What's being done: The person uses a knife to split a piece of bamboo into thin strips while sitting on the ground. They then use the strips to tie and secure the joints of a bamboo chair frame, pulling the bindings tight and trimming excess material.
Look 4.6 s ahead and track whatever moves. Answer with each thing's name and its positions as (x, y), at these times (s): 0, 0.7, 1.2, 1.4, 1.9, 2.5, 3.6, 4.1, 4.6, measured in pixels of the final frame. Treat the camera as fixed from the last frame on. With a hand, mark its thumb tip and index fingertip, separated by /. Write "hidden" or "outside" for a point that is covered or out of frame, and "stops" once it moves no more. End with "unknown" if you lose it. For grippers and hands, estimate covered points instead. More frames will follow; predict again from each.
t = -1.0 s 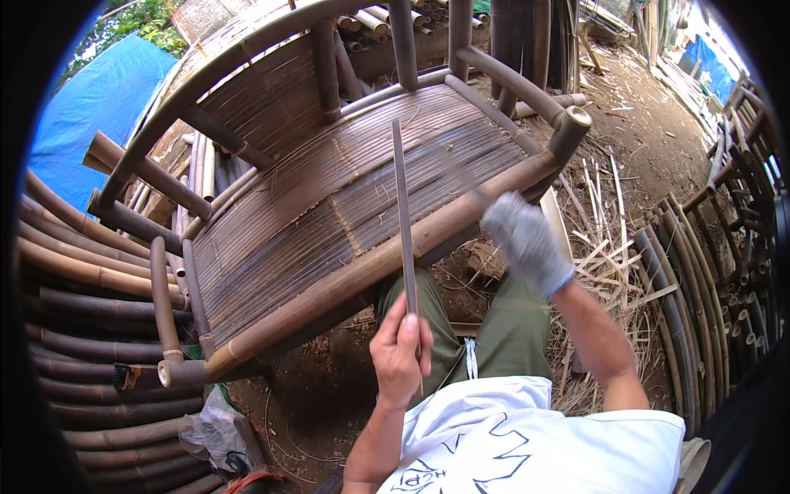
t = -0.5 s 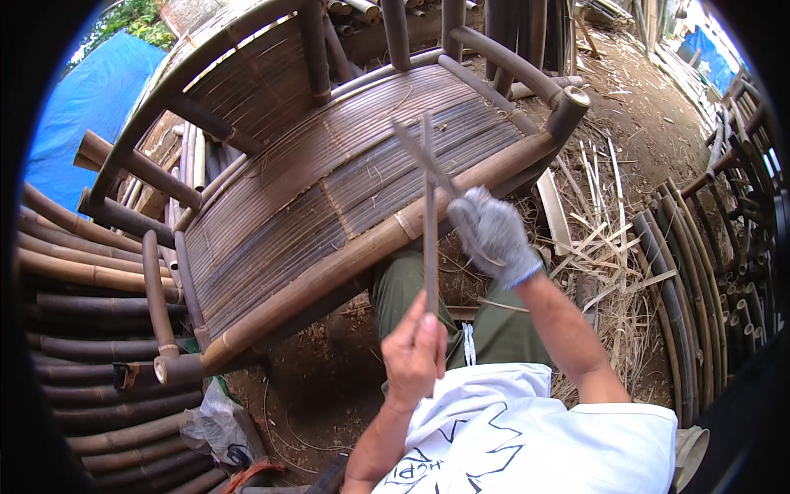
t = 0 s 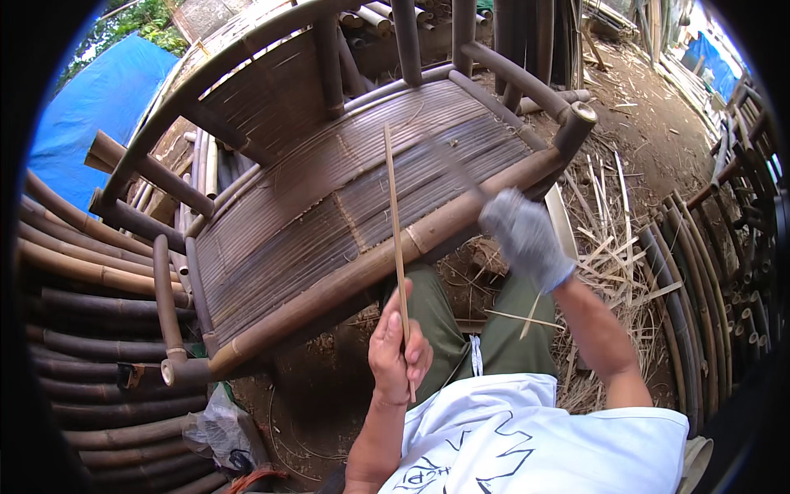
thin bamboo strip: (399, 259) (434, 275) (425, 259) (440, 271) (417, 250) (391, 290) (286, 83) (382, 141) (509, 242)
large knife with wooden handle: (476, 191) (450, 215) (449, 255) (464, 212) (450, 284) (525, 177) (556, 275) (541, 293) (527, 198)
left hand: (397, 315)/(412, 284) (418, 343)/(439, 314) (423, 311)/(424, 284) (440, 339)/(442, 307) (420, 325)/(413, 297) (414, 346)/(415, 324) (352, 86)/(324, 91) (318, 52)/(297, 79) (513, 319)/(513, 302)
right hand: (478, 227)/(499, 213) (464, 230)/(484, 216) (449, 279)/(475, 265) (467, 225)/(489, 219) (455, 291)/(482, 273) (532, 180)/(509, 209) (548, 272)/(534, 275) (525, 305)/(516, 310) (495, 207)/(494, 216)

